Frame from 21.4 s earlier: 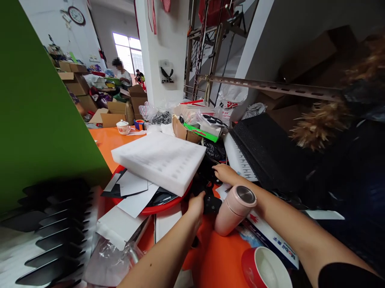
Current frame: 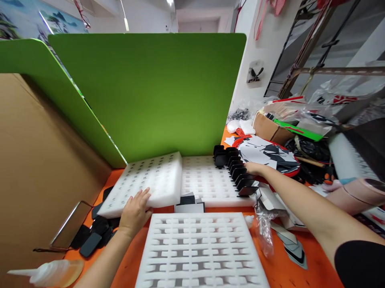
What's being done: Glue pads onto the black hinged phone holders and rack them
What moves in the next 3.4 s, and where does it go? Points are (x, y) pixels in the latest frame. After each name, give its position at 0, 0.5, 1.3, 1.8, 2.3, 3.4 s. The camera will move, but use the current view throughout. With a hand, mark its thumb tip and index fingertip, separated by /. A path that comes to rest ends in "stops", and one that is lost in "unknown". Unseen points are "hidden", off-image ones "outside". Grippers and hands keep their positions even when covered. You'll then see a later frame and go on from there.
white foam tray with small slots: (144, 184) (142, 184) (142, 185) (139, 188) (137, 191) (170, 184)
left hand: (146, 207)/(151, 196) (145, 204)/(146, 193) (146, 208)/(152, 198) (143, 213)/(151, 197) (129, 222)/(127, 217) (152, 220)/(151, 210)

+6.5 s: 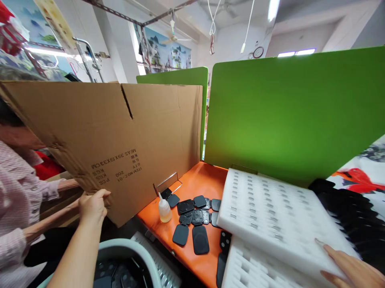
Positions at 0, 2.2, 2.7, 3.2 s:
white foam tray with small slots: hidden (273, 210) (273, 214) (280, 222)
black hinged phone holder: (172, 201) (182, 194) (190, 192) (190, 192)

